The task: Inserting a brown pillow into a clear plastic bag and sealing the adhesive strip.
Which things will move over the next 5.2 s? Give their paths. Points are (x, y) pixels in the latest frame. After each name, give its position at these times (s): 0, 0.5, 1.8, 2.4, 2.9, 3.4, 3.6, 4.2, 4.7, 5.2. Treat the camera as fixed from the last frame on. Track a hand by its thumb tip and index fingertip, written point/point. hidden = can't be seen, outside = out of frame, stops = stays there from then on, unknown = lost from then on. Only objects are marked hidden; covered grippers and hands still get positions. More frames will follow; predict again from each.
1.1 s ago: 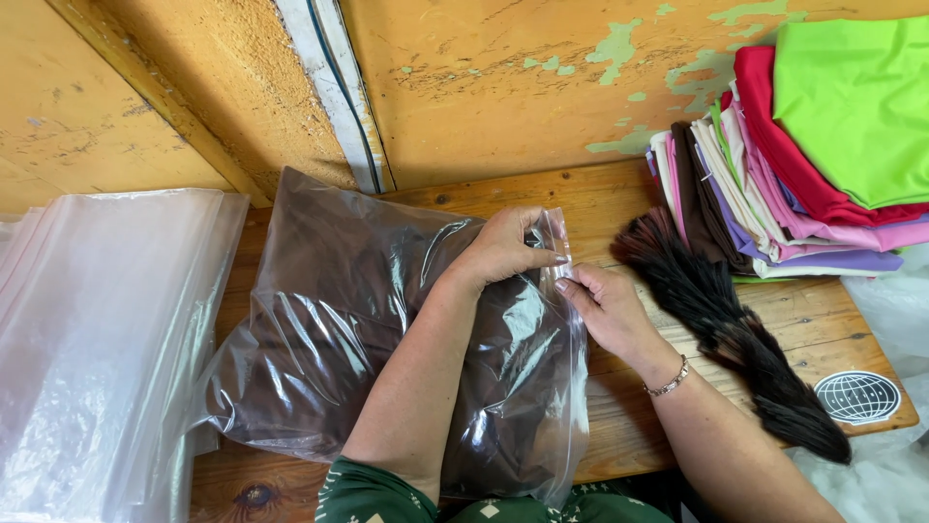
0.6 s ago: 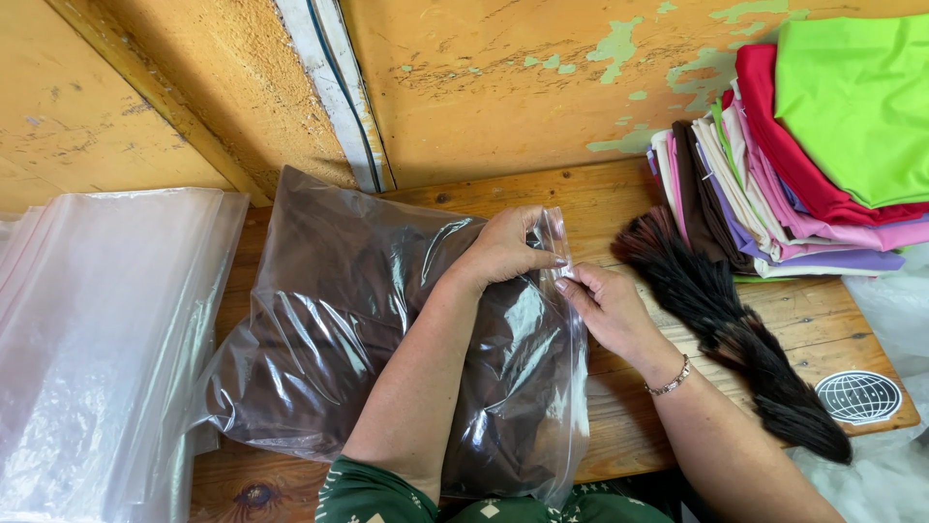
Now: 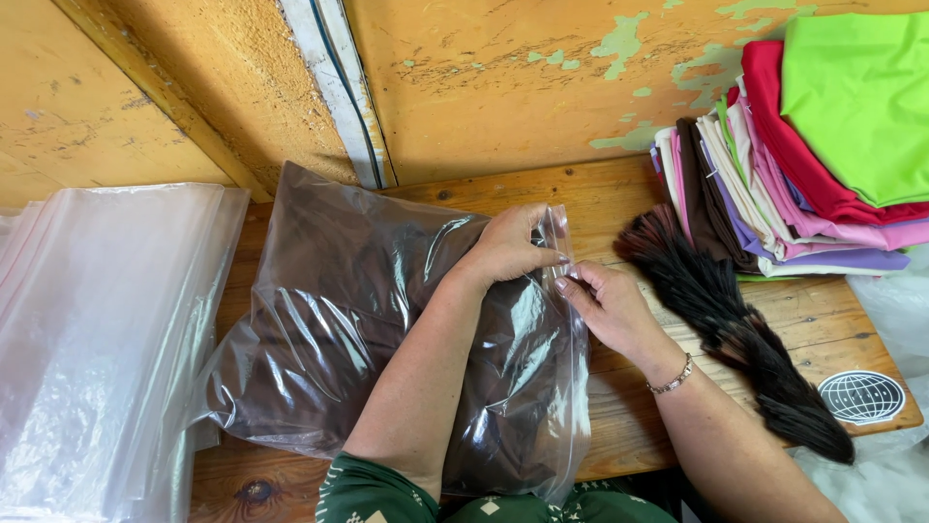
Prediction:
left hand: (564, 262)/(562, 235) (563, 261)/(563, 237) (568, 263)/(568, 244) (567, 255)/(566, 235) (563, 257)/(564, 234) (568, 258)/(568, 238) (566, 248)/(567, 236) (563, 221)/(560, 240) (530, 200)/(536, 216) (524, 196)/(530, 211)
right hand: (560, 279)/(566, 290) (561, 279)/(565, 291) (563, 274)/(571, 289) (560, 277)/(570, 298) (558, 279)/(573, 295) (561, 274)/(568, 286) (561, 273)/(568, 287) (562, 276)/(569, 297) (553, 313)/(565, 329) (552, 373)/(563, 381)

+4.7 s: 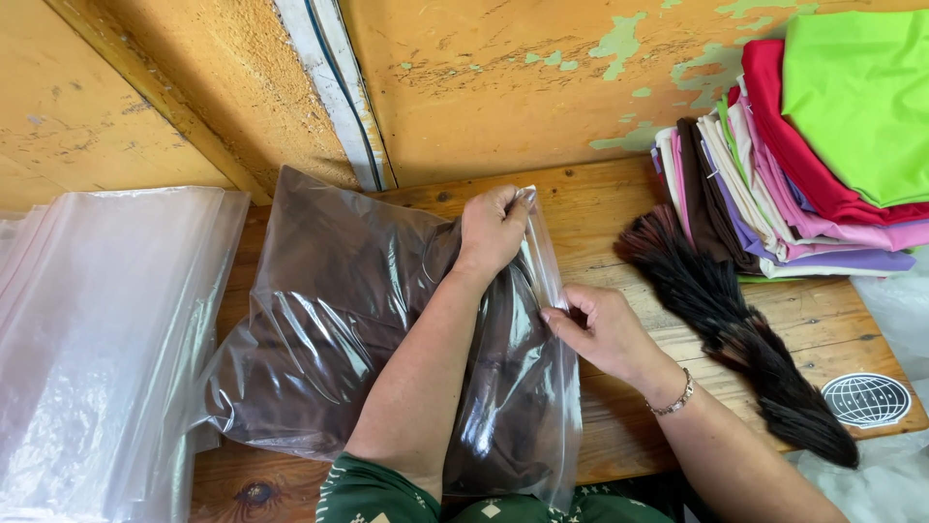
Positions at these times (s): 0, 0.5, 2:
left hand: (529, 201)/(535, 216) (523, 197)/(529, 211) (450, 162)/(446, 197)
right hand: (551, 313)/(564, 330) (550, 374)/(562, 382) (527, 397)/(557, 402)

